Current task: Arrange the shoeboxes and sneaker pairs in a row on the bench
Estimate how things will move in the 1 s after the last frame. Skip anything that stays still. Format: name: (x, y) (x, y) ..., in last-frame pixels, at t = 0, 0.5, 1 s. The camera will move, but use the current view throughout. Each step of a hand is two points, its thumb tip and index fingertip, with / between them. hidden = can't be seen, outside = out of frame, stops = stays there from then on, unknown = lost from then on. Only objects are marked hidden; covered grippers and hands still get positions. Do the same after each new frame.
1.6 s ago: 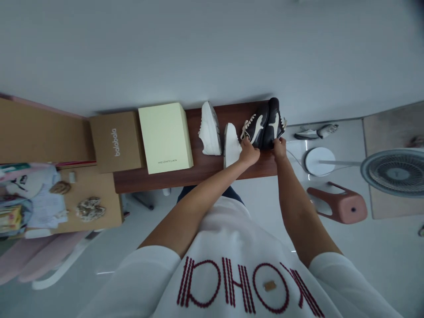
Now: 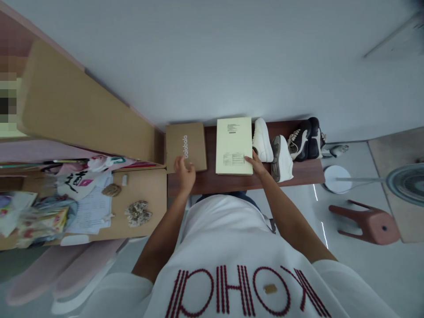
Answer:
left hand: (191, 164)/(186, 155) (172, 163)/(177, 164) (180, 173)/(176, 156)
right hand: (243, 157)/(244, 150) (205, 165)/(207, 159) (204, 159)/(200, 162)

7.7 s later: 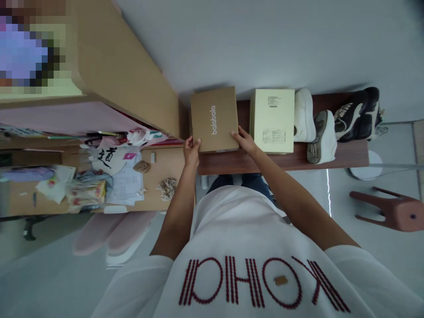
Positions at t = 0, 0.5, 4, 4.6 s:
right hand: (231, 132)/(234, 124) (232, 133)/(233, 128) (290, 127)/(287, 117) (295, 130)/(288, 125)

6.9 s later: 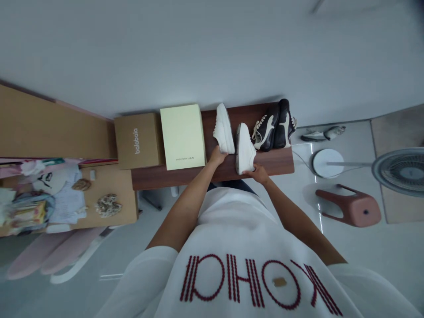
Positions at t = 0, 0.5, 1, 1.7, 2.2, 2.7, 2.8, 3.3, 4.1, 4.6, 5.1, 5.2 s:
white sneaker: (245, 148) (242, 138) (238, 128) stops
left hand: (227, 155)/(223, 149) (226, 153)/(227, 149) (224, 153)/(228, 152) (221, 152)/(224, 150) (245, 146)/(246, 137) (263, 153)/(262, 147) (263, 152)/(263, 147) (265, 144)/(265, 143) (266, 142)/(266, 145) (269, 143)/(268, 140) (241, 153)/(239, 151) (225, 158)/(224, 159)
right hand: (241, 173)/(246, 170) (241, 165)/(246, 165) (236, 153)/(238, 151) (232, 151)/(233, 150) (259, 139)/(262, 138) (272, 144)/(279, 143) (273, 144)/(281, 146) (278, 147)/(279, 144) (275, 144)/(274, 143) (277, 140)/(278, 136) (257, 148)/(258, 146) (248, 154)/(249, 152)

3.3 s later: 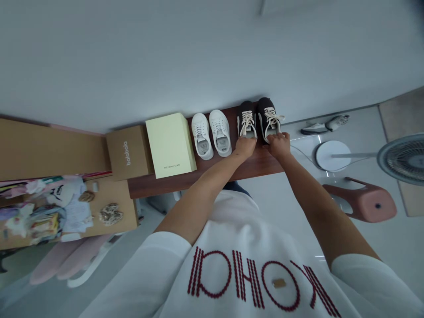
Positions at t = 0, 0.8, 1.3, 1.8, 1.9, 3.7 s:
left hand: (251, 145)/(252, 143) (252, 143)/(254, 145) (255, 143)/(253, 140) (224, 157)/(223, 155) (209, 163)/(209, 164) (184, 176)/(179, 162)
right hand: (266, 146)/(268, 143) (263, 143)/(263, 142) (263, 140)/(265, 135) (240, 151)/(242, 148) (231, 158)/(233, 155) (178, 165)/(185, 153)

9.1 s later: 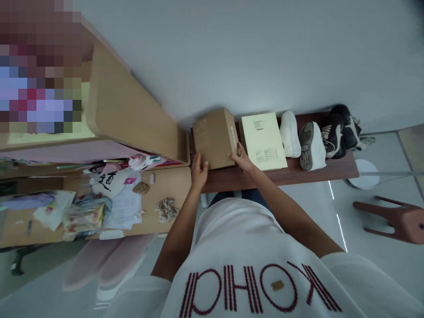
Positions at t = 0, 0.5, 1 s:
right hand: (226, 153)/(236, 140) (229, 157)/(230, 151) (235, 153)/(237, 150)

